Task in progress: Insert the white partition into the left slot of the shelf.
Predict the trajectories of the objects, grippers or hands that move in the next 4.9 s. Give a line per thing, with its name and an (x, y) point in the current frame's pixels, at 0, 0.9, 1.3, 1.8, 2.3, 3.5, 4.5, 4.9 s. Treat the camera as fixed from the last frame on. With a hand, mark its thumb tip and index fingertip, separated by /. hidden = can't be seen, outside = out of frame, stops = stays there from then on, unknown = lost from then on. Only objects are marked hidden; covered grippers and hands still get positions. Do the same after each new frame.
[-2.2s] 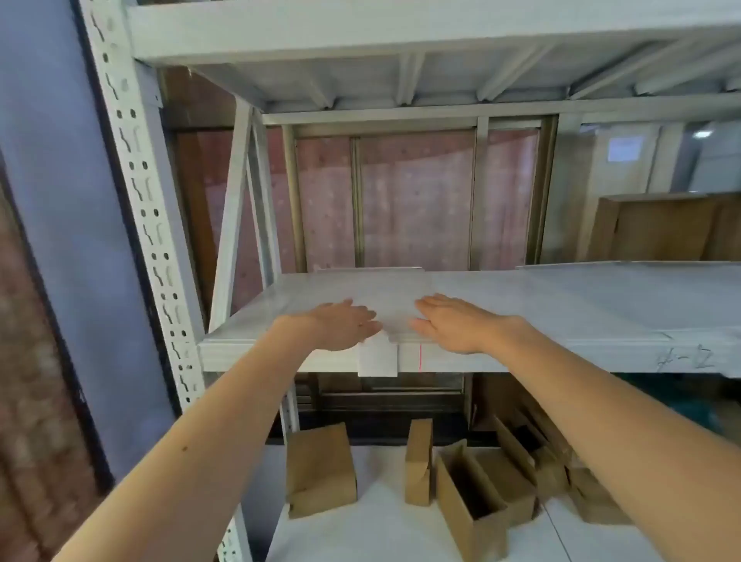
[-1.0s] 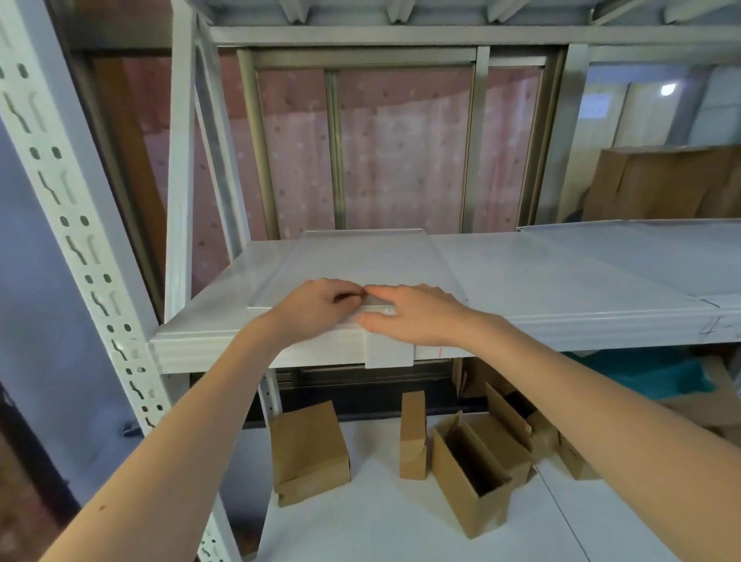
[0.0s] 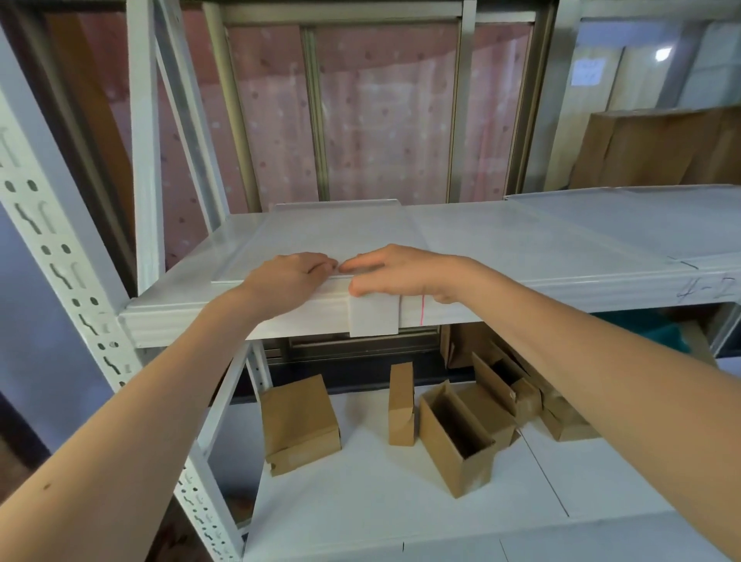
translucent white partition panel: (325, 238) (333, 238) (335, 237) (336, 236) (331, 234) (353, 141) (366, 101) (385, 94)
white plastic slot clip: (374, 313) (381, 313) (391, 312) (397, 311) stops
left hand: (330, 261)/(336, 259) (337, 263)/(340, 255) (336, 262)/(340, 258) (334, 262)/(338, 258) (323, 263)/(314, 257) (379, 218)/(364, 201) (402, 245)/(394, 256) (406, 246)/(387, 259)
right hand: (351, 290)/(334, 268) (357, 285)/(351, 263) (369, 288)/(351, 270) (373, 285)/(351, 270) (371, 262)/(364, 273) (378, 189)/(381, 182) (385, 168)/(387, 182) (391, 170)/(398, 181)

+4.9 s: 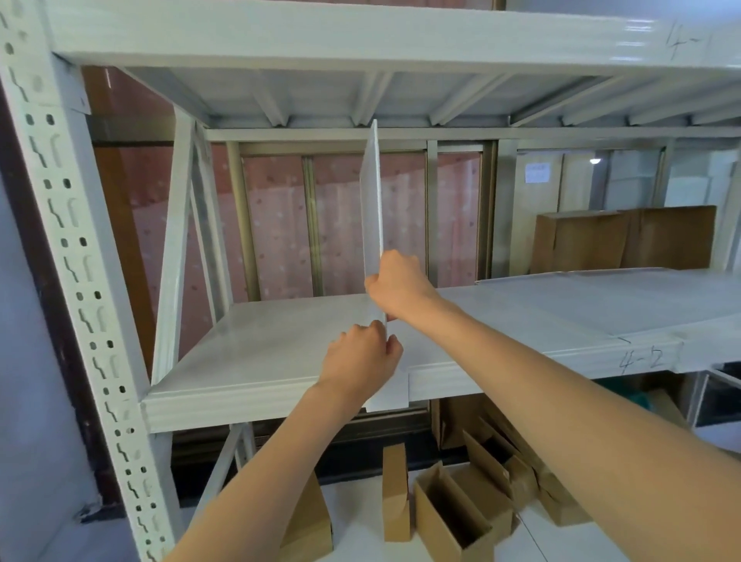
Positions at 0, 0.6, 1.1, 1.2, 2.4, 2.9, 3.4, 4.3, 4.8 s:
translucent white partition panel: (373, 229) (377, 227) (369, 226) (369, 229) (368, 232) (356, 234) (363, 235) (371, 234) (368, 241)
left hand: (392, 332)/(378, 343) (384, 339)/(386, 323) (387, 340)/(390, 334) (384, 344)/(388, 339) (380, 340)/(384, 342) (384, 341)/(397, 350) (372, 342)/(381, 351) (381, 342)/(385, 348) (390, 344)/(390, 354)
right hand: (379, 273)/(384, 283) (381, 257)/(372, 257) (381, 271)/(375, 275) (380, 271)/(376, 276) (385, 278)/(375, 286) (375, 279)/(367, 280) (383, 276)/(374, 286) (386, 276)/(377, 286) (379, 289)/(374, 294)

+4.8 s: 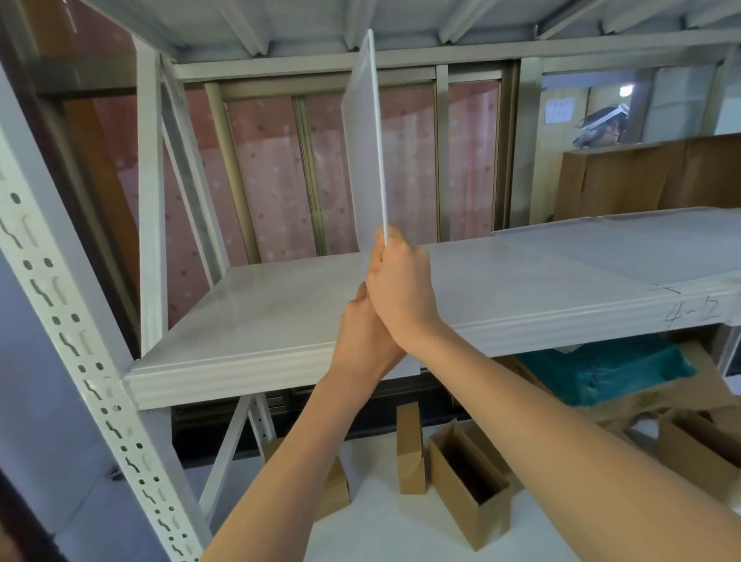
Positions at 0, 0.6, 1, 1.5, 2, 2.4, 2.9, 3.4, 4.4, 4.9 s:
translucent white partition panel: (366, 185) (370, 190) (371, 196) (373, 194) (374, 197) (369, 200) (372, 205) (385, 206) (375, 203) (365, 199)
left hand: (397, 306)/(397, 318) (390, 311)/(395, 332) (399, 319)/(398, 331) (418, 308)/(394, 271) (420, 314)/(407, 287) (419, 268)/(402, 212) (402, 68)/(398, 56) (446, 87)/(450, 100) (398, 225)/(418, 219) (419, 211)/(426, 184)
right hand: (381, 242)/(376, 249) (384, 242)/(380, 251) (377, 268)/(376, 285) (377, 279)/(383, 259) (379, 285)/(388, 258) (361, 219)/(381, 191) (383, 44)/(371, 44) (429, 56)/(405, 101) (384, 166)/(372, 205) (412, 160)/(383, 215)

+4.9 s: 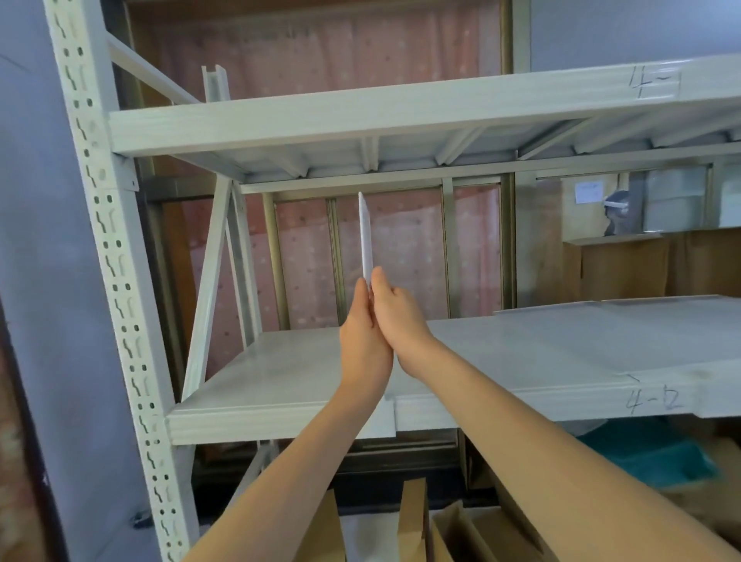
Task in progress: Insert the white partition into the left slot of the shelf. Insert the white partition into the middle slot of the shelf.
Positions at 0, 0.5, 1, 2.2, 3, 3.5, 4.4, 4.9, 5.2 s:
translucent white partition panel: (614, 331) (614, 331) (614, 331) (642, 324) (639, 328) (641, 328) (644, 331) (650, 330) (651, 330)
white plastic slot clip: (718, 396) (718, 396) hidden (713, 396) (676, 404) (659, 404) (647, 404) (639, 404) (635, 404)
left hand: (383, 303)/(390, 284) (525, 328)/(531, 322) (658, 342)/(660, 321) (737, 362)/(702, 360) (693, 368)/(675, 360) (673, 371)/(673, 364) (663, 369)/(639, 364) (649, 369)/(648, 363) (646, 365)/(650, 363)
right hand: (378, 268)/(358, 305) (512, 289)/(480, 314) (656, 303)/(633, 331) (683, 336)/(670, 344) (691, 339)/(673, 335) (691, 337)/(675, 333) (683, 343)/(676, 357) (686, 341)/(680, 355) (686, 340)/(677, 351)

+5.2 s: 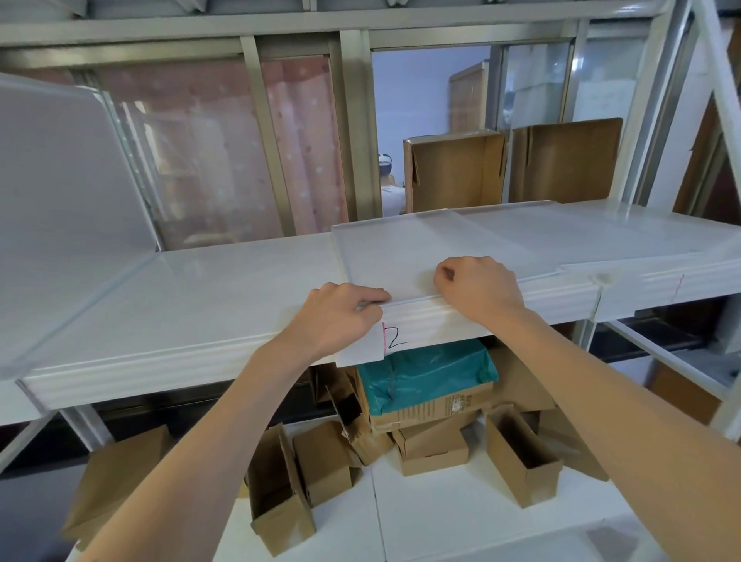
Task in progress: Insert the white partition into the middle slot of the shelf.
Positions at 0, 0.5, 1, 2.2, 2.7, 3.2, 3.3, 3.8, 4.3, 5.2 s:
translucent white partition panel: (428, 250) (426, 250) (425, 250) (420, 248) (408, 249) (359, 241) (354, 228) (324, 145) (349, 153) (333, 153)
left hand: (374, 300)/(392, 294) (345, 269)/(362, 272) (341, 268)/(352, 264) (340, 279)/(347, 267) (339, 272)/(343, 265) (265, 251)/(270, 246) (254, 219)/(256, 211) (329, 264)/(346, 257) (337, 268)/(354, 256) (335, 270)/(348, 257)
right hand: (443, 263)/(440, 275) (442, 263)/(439, 274) (439, 263)/(437, 273) (431, 265)/(429, 270) (420, 268)/(427, 278) (387, 281)/(386, 257) (410, 265)/(399, 244) (349, 182)/(335, 200) (356, 176)/(346, 190) (338, 184)/(323, 192)

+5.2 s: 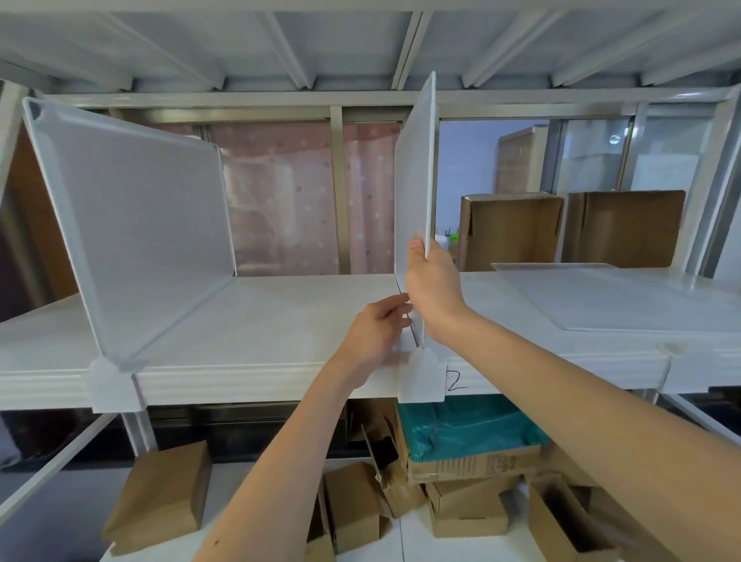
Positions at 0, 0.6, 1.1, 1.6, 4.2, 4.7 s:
left hand: (403, 310)/(415, 299) (453, 333)/(435, 302) (426, 317)/(426, 302) (418, 316)/(421, 315) unknown
right hand: (420, 236)/(403, 241) (414, 248)/(406, 260) (428, 255)/(420, 274) (418, 259)/(412, 270) (419, 225)/(413, 209) (423, 225)/(419, 204)

